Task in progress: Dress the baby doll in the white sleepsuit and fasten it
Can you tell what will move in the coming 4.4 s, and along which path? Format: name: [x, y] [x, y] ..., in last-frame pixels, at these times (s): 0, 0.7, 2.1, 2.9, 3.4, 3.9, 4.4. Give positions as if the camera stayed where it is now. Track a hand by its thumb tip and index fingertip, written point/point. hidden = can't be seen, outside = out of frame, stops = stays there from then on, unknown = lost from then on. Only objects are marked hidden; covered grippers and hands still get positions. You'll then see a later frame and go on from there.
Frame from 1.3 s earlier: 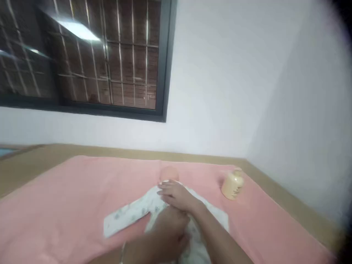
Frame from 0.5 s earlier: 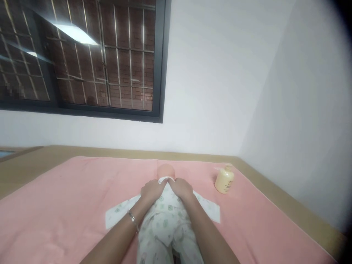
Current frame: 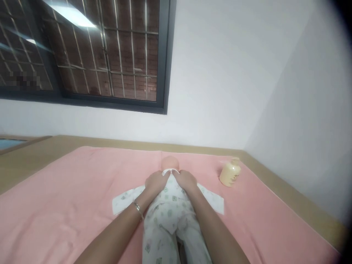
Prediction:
left hand: [169, 170]/[164, 176] [170, 170]/[165, 177] [195, 224]/[200, 221] [194, 223]/[196, 224] [193, 224]/[197, 225] [191, 219]/[194, 226] [194, 223]/[192, 226]
right hand: [174, 169]/[178, 176] [174, 169]/[178, 176] [163, 187]/[158, 186] [159, 191]/[155, 180] [162, 192]/[155, 185] [177, 195]/[166, 192] [166, 186]/[160, 180]

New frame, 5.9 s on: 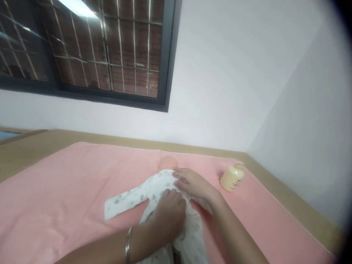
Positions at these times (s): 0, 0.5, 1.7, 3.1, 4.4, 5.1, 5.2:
left hand: [182, 212]/[182, 211] [176, 184]/[169, 188] [170, 180]/[166, 175] [184, 224]/[184, 223] [182, 228]/[180, 228] [172, 196]/[176, 197] [169, 187]/[169, 183]
right hand: [177, 182]/[171, 176] [177, 171]/[176, 179] [179, 187]/[177, 184] [167, 186]/[158, 180] [159, 193]/[151, 192] [178, 185]/[175, 183] [178, 180]/[179, 185]

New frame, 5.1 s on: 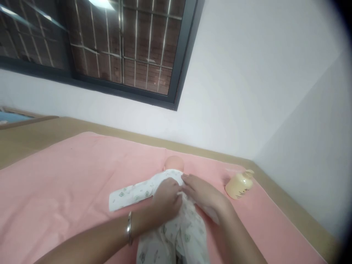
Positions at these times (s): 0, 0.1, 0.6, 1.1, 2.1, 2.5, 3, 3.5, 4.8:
left hand: [177, 196]/[180, 197] [174, 186]/[174, 182] [174, 172]/[167, 177] [172, 172]/[167, 179] [193, 241]/[196, 232] [190, 242]/[193, 234] [189, 241]/[195, 233] [188, 241]/[191, 235] [188, 240]/[191, 235]
right hand: [184, 185]/[180, 183] [183, 180]/[184, 186] [181, 172]/[182, 181] [182, 172]/[183, 182] [180, 173]/[176, 165] [169, 185]/[162, 176] [170, 184]/[165, 172] [168, 188]/[162, 180] [170, 187]/[164, 176]

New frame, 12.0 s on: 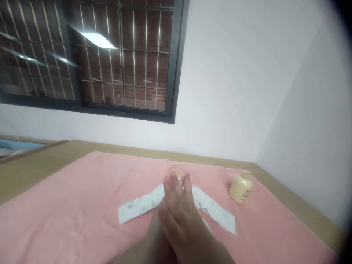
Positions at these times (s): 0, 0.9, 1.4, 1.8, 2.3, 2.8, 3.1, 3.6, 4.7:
baby doll in white patterned sleepsuit: [177, 211] [177, 211] [177, 211] [177, 211] [177, 205] [175, 204] [176, 203] [175, 203] [173, 213]
left hand: [202, 208]/[173, 177] [177, 211]/[155, 190] [161, 173]/[180, 172] [177, 189]/[178, 176] [187, 237]/[195, 224] unknown
right hand: [159, 224]/[148, 205] [146, 234]/[134, 218] [157, 223]/[163, 174] [187, 190]/[186, 163] [169, 193]/[163, 191] [170, 191]/[163, 189] [170, 197]/[163, 198] [181, 198]/[172, 187] [170, 202]/[161, 194]

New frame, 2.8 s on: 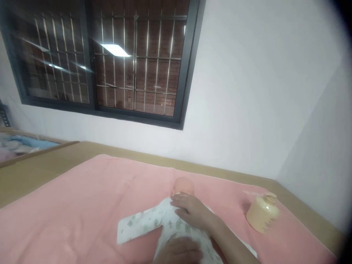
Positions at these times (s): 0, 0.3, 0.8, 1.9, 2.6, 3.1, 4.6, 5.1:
baby doll in white patterned sleepsuit: [184, 230] [184, 229] [183, 229] [181, 244] [182, 248] [180, 246] [185, 251] [184, 242]
right hand: [177, 210]/[169, 205] [177, 217]/[168, 217] [190, 221]/[180, 205] [177, 225]/[167, 212] [176, 224]/[167, 214] [191, 227]/[185, 205] [198, 197]/[194, 206] [189, 193]/[194, 205]

